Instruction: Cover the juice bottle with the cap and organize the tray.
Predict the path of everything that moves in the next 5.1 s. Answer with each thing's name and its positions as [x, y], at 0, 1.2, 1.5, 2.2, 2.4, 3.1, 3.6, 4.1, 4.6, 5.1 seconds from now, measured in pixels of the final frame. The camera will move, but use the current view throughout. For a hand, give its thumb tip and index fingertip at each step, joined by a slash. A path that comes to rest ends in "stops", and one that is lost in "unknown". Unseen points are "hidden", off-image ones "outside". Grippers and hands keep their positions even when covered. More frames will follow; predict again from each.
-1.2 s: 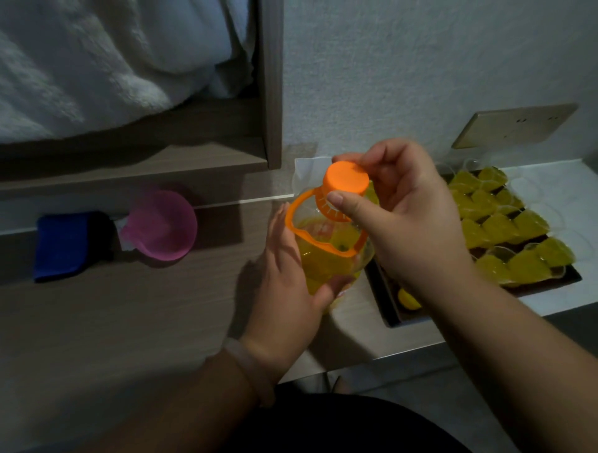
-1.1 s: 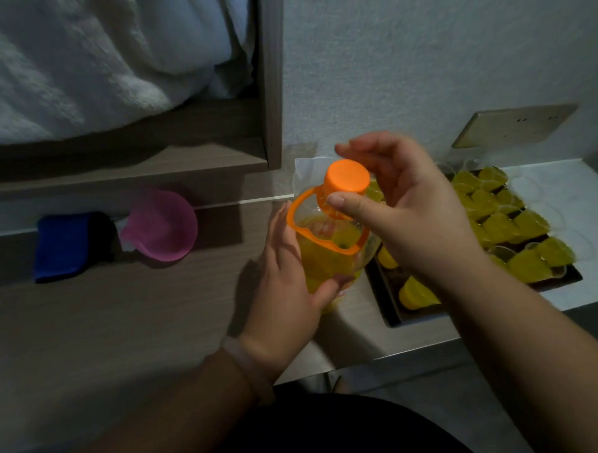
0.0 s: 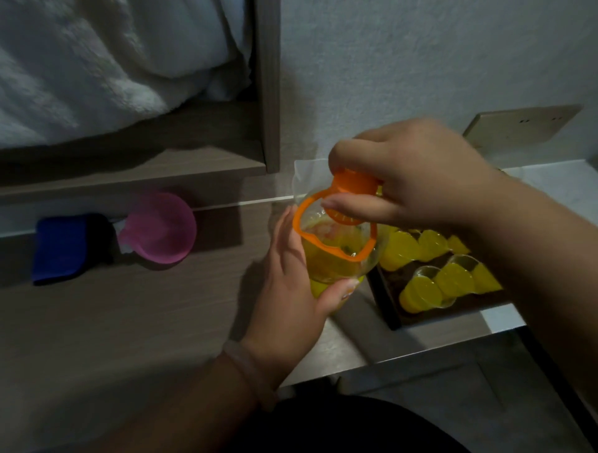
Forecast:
orange bottle cap: [354, 181] [377, 177] stops
dark tray of juice cups: [462, 250] [462, 250] [462, 250] [462, 250] [462, 250] [487, 238] [493, 240] [495, 236] [481, 236] [479, 237]
left hand: [358, 279]/[309, 206] [391, 264]/[311, 208] [402, 278]/[301, 240] [392, 288]/[379, 273] [393, 280]/[376, 262] [398, 296]/[380, 269] [403, 291]/[387, 264] [404, 289]/[385, 267] [405, 290]/[383, 265] [400, 291]/[383, 264]
right hand: [319, 195]/[338, 168] [468, 135]/[451, 177] [465, 159]/[454, 190] [512, 192]/[514, 223] [555, 184]/[541, 205] outside outside/[591, 209] [580, 216]/[570, 220] [554, 238]/[548, 233] [549, 248]/[551, 243]

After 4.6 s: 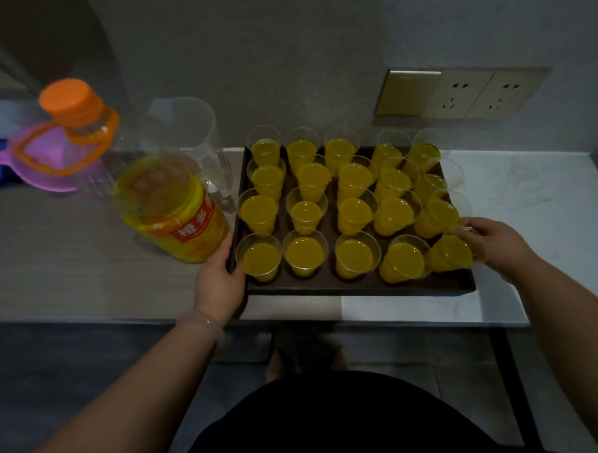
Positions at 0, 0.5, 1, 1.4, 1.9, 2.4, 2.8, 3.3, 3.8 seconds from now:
dark tray of juice cups: [349, 215] [351, 215] [358, 216] [374, 220] [410, 225] [442, 222] [476, 212] [491, 208] [491, 211]
left hand: [247, 255]/[233, 226] [244, 256]/[235, 226] [250, 259]/[242, 229] [261, 265]/[253, 238] [294, 261]/[287, 235] [325, 249]/[319, 223] [354, 248]/[344, 223] [373, 248]/[360, 223] [362, 239]/[355, 219]
right hand: [446, 233]/[443, 227] [445, 245]/[444, 238] [451, 244]/[453, 240] [462, 246]/[467, 242] [499, 251]/[500, 249] [522, 261]/[528, 263] [558, 241]/[548, 238] [572, 231]/[552, 224] [575, 215]/[555, 219]

